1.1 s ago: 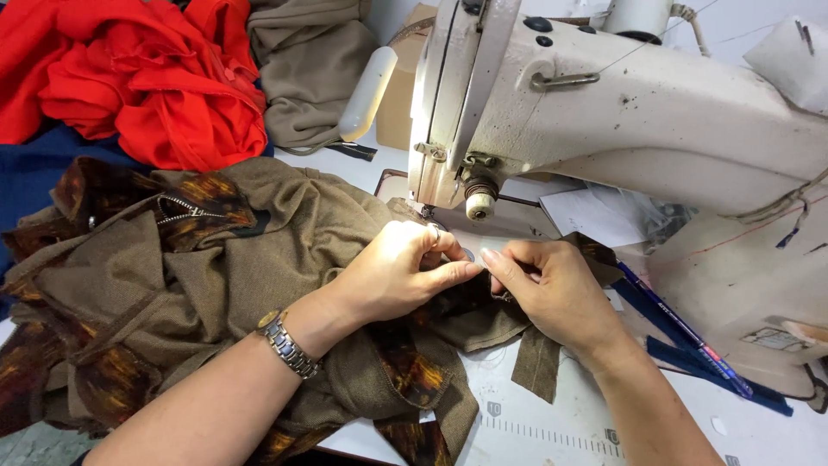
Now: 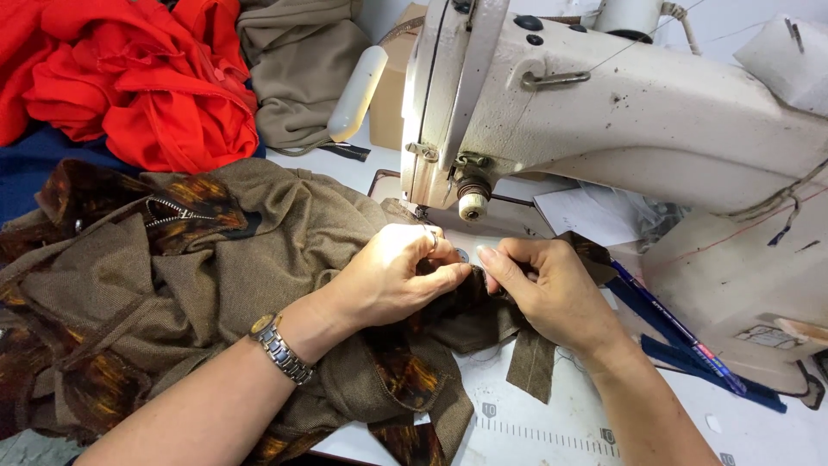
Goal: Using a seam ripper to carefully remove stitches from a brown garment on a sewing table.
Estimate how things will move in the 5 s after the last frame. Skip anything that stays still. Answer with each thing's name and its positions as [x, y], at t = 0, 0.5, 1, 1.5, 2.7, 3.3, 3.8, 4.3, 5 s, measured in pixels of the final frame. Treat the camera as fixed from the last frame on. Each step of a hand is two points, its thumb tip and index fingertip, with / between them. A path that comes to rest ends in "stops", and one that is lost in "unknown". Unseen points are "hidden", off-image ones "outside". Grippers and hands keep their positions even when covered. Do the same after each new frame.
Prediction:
brown garment with patterned trim: [256, 285] [257, 285] [253, 281] [255, 282] [257, 297] [259, 295] [257, 295] [257, 296] [279, 293]
thin seam ripper: [525, 268] [525, 266] [527, 263] [545, 215] [547, 212] [549, 212] [550, 207] [551, 207] [562, 211]
left hand: [467, 266]/[459, 277] [459, 265]/[454, 277] [457, 248]/[454, 266] [441, 225]/[444, 248] unknown
right hand: [478, 249]/[486, 292] [477, 249]/[485, 289] [487, 251]/[490, 284] [528, 224]/[540, 271] [537, 219]/[551, 268] [531, 221]/[544, 270] [523, 217]/[557, 262] [524, 218]/[560, 261] [528, 220]/[567, 262]

